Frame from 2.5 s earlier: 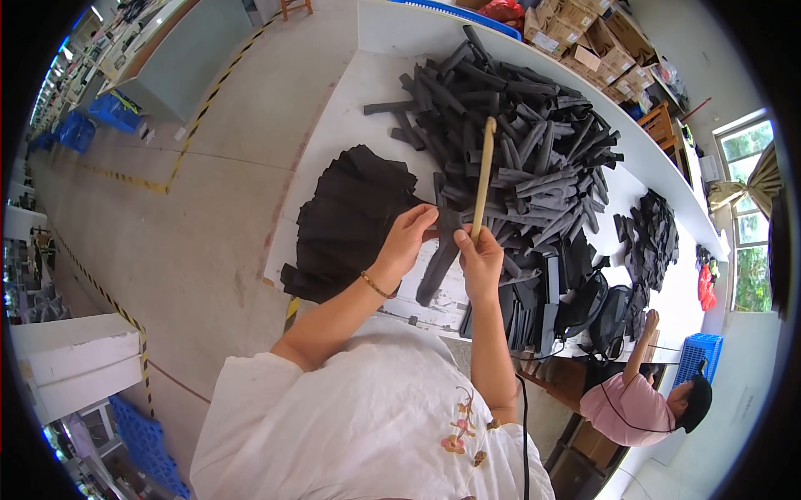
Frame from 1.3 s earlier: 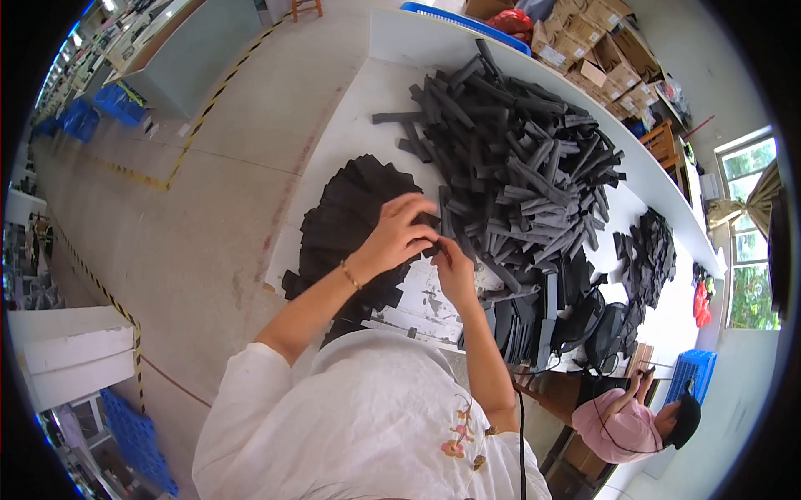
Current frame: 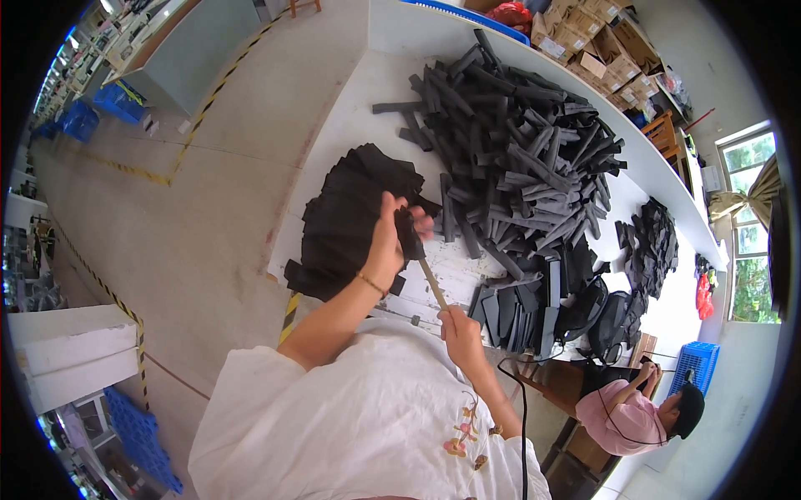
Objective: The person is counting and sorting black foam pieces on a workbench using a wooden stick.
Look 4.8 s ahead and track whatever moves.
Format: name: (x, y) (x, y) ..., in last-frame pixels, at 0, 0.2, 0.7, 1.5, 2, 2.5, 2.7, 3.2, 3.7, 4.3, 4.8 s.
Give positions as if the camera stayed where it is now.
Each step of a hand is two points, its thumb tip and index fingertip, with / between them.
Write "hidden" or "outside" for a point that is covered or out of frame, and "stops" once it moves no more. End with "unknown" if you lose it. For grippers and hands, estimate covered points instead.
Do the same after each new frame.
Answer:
wooden stick: (432, 282) (412, 280) (439, 206) (513, 173) (483, 183) (581, 159) (525, 177) (438, 231) (433, 238) (385, 222) (413, 260)
dark gray fabric sleeve: (408, 234) (392, 230) (406, 253) (461, 259) (438, 261) (527, 203) (540, 186) stops
dark gray fabric sleeve: hidden hidden hidden hidden hidden hidden hidden (382, 190) (390, 207) (387, 231) (335, 176)
left hand: (387, 195)/(410, 202) (383, 190)/(395, 205) (385, 196)/(393, 208) (426, 246)/(427, 243) (438, 218)/(445, 222) (381, 177)/(380, 176) (390, 197)/(392, 187) (393, 195)/(393, 191) (400, 208)/(400, 204) (386, 216)/(394, 217) (319, 147)/(330, 147)
right hand: (444, 314)/(444, 320) (433, 326)/(433, 333) (417, 273)/(421, 267) (486, 224)/(492, 217) (457, 233)/(458, 237) (550, 196)/(549, 196) (530, 217)/(528, 215) (472, 260)/(471, 256) (459, 264)/(458, 254) (411, 263)/(412, 251) (438, 305)/(435, 304)

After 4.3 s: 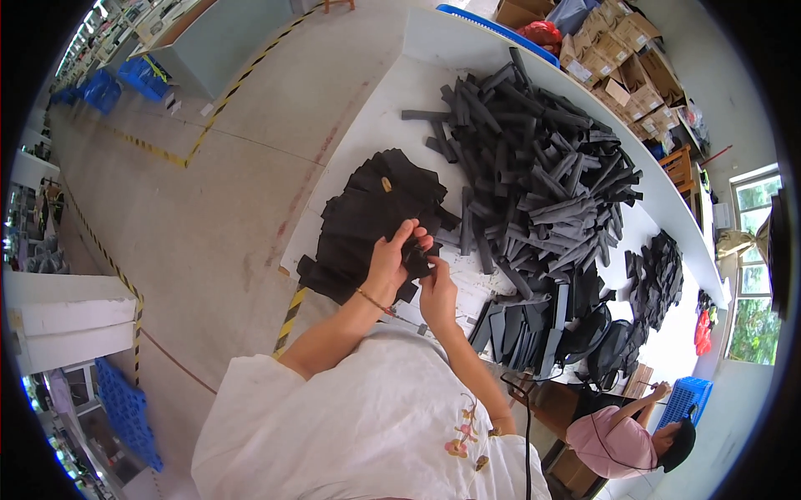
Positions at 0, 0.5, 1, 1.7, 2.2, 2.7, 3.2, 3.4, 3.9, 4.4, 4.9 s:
wooden stick: (407, 229) (430, 269) (423, 268) (413, 267) (483, 267) (509, 177) (582, 184) (543, 179) (524, 190) (656, 210) (475, 243)
dark gray fabric sleeve: (408, 237) (362, 177) (430, 242) (399, 219) (429, 238) (467, 244) (504, 257) (484, 263) (474, 244) (569, 206) (568, 201)
left hand: (409, 222)/(416, 225) (350, 147)/(361, 148) (432, 205)/(436, 213) (404, 185)/(405, 193) (411, 190)/(419, 197) (470, 257)/(466, 268) (457, 273)/(453, 276) (490, 231)/(491, 223) (476, 210)/(476, 222) (452, 279)/(443, 293) (404, 194)/(403, 193)
right hand: (428, 272)/(430, 260) (449, 316)/(447, 315) (434, 270)/(435, 271) (424, 301)/(426, 303) (441, 288)/(456, 278) (488, 232)/(490, 234) (537, 218)/(528, 222) (507, 230)/(503, 233) (487, 238)/(488, 239) (608, 205)/(603, 211) (492, 283)/(492, 279)

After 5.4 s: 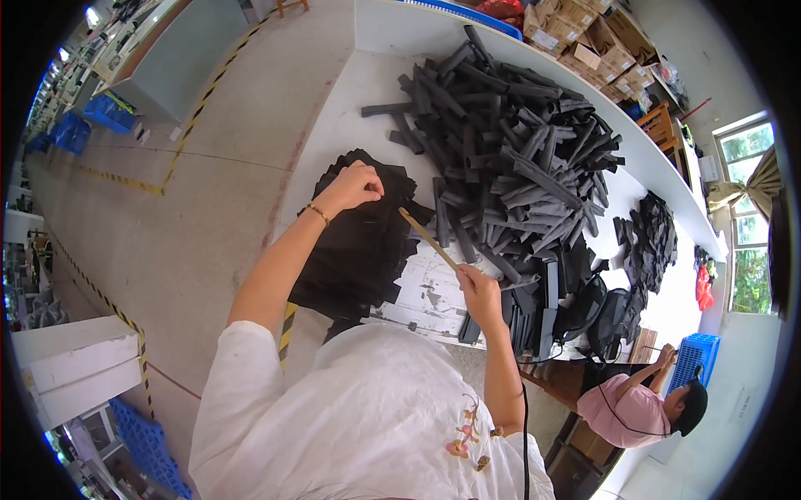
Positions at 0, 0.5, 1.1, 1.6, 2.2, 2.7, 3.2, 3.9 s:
wooden stick: (431, 240) (424, 237) (421, 245) (381, 223) (396, 217) (407, 231) (401, 284) (397, 337)
dark gray fabric sleeve: hidden (367, 202) (394, 224) (386, 235) (400, 230) (403, 233) (379, 240) (356, 237)
left hand: (377, 198)/(376, 194) (373, 202)/(374, 197) (399, 225)/(399, 220) (386, 230)/(398, 232) (399, 226)/(410, 227) (408, 233)/(418, 232) (377, 204)/(386, 211) (325, 178)/(336, 181)
right hand: (461, 275)/(462, 268) (457, 269)/(458, 263) (434, 264)/(437, 253) (407, 267)/(408, 253) (411, 270)/(412, 271) (411, 283)/(414, 284) (418, 324)/(420, 328) (432, 363)/(435, 367)

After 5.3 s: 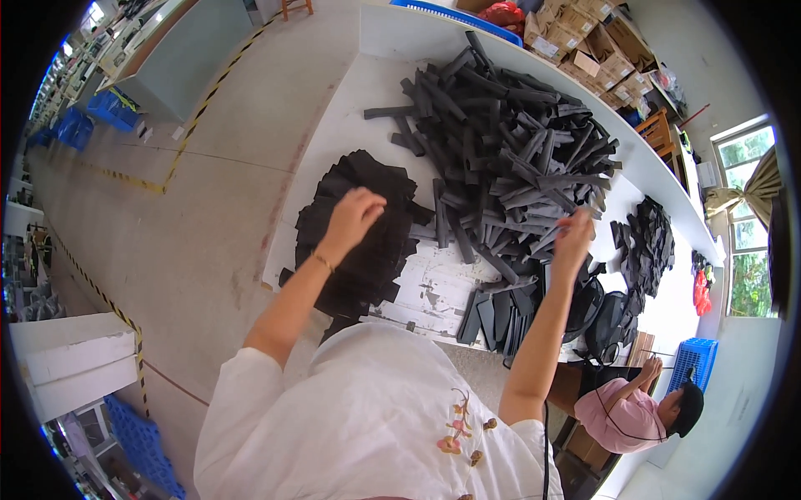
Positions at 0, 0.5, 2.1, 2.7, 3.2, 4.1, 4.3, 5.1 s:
wooden stick: hidden (424, 238) (394, 275) (459, 276) (430, 185) (487, 183) (485, 186) (416, 255)
dark gray fabric sleeve: hidden (370, 194) (377, 245) (377, 239) (424, 266) (443, 254) (442, 256) hidden
left hand: (382, 212)/(382, 204) (374, 196)/(377, 192) (369, 203)/(375, 208) (332, 181)/(342, 186) (441, 261)/(446, 268) (454, 231)/(453, 229) (442, 214)/(449, 226) (353, 240)/(350, 235)
right hand: (581, 210)/(572, 213) (459, 274)/(459, 268) (409, 308)/(407, 303) (442, 331)/(450, 321) (443, 241)/(444, 246) (463, 242)/(467, 242) (460, 241)/(461, 240) (456, 279)/(456, 270)

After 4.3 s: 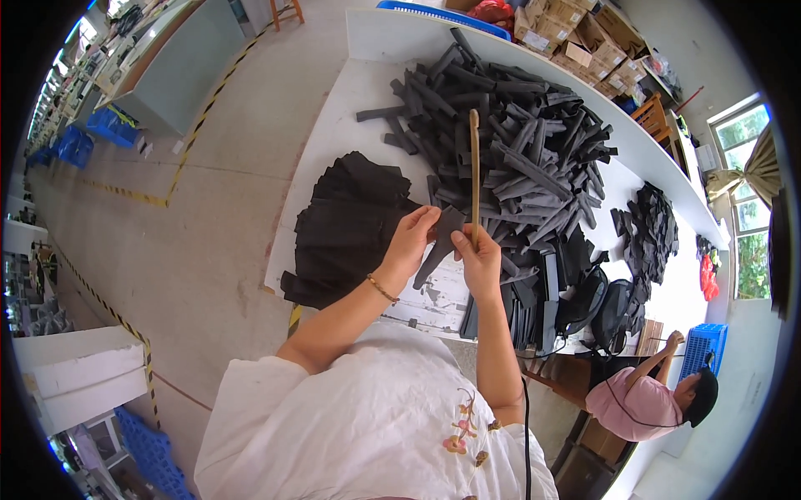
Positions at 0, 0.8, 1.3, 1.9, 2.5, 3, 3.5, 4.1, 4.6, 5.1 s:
wooden stick: (476, 177) (413, 251) (406, 256) (378, 218) (393, 268) (425, 284) (423, 323) (485, 163) (492, 150) (479, 185)
dark gray fabric sleeve: hidden (348, 236) (380, 245) (382, 230) (377, 234) (403, 240) (349, 211) (449, 246) (455, 256) (438, 246)
left hand: (435, 208)/(443, 219) (351, 239)/(348, 235) (398, 258)/(396, 254) (380, 236)/(388, 234) (380, 209)/(385, 217) (366, 206)/(390, 209) (302, 163)/(313, 176) (448, 260)/(447, 271) (447, 232)/(448, 232) (438, 209)/(441, 217)
right hand: (454, 233)/(456, 233) (454, 272)/(454, 264) (415, 269)/(412, 259) (399, 270)/(401, 261) (409, 303)/(405, 306) (441, 321)/(439, 325) (445, 366)/(446, 362) (467, 222)/(469, 226) (472, 214)/(474, 220) (454, 242)/(454, 245)

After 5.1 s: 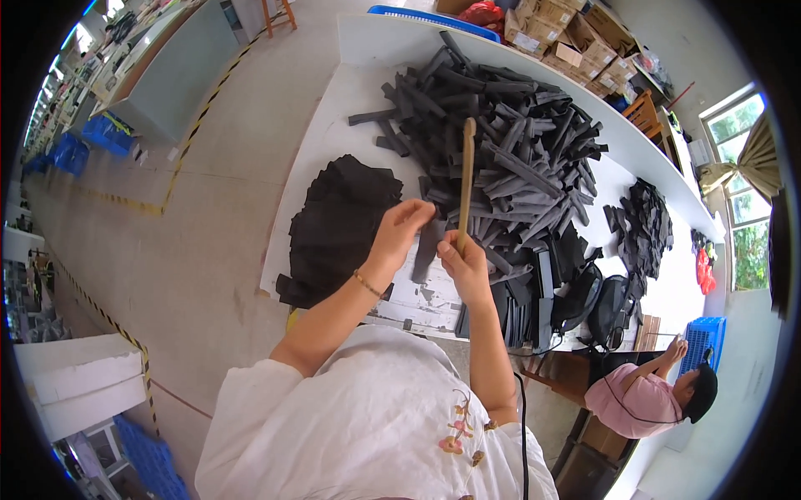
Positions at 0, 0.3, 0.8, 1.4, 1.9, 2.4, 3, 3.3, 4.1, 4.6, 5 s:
wooden stick: (467, 184) (457, 181) (494, 173) (416, 252) (402, 259) (377, 268) (385, 281) (392, 306) (491, 172) (482, 163) (471, 185)
dark gray fabric sleeve: hidden hidden hidden hidden (353, 239) (365, 265) (365, 256) (346, 248) (437, 243) (433, 260) (416, 271)
left hand: (427, 209)/(430, 217) (432, 222)/(435, 218) (319, 290)/(317, 286) (356, 243)/(352, 234) (355, 243)/(354, 238) (344, 239)/(355, 234) (355, 224)/(363, 225) (318, 194)/(330, 197) (435, 257)/(431, 274) (431, 229)/(433, 228) (429, 233)/(432, 233)
right hand: (444, 241)/(444, 243) (441, 242)/(440, 243) (496, 218)/(491, 218) (443, 287)/(443, 282) (437, 281)/(438, 271) (393, 291)/(385, 283) (396, 303)/(393, 302) (432, 346)/(430, 351) (455, 221)/(454, 223) (453, 222)/(451, 233) (438, 238)/(438, 242)

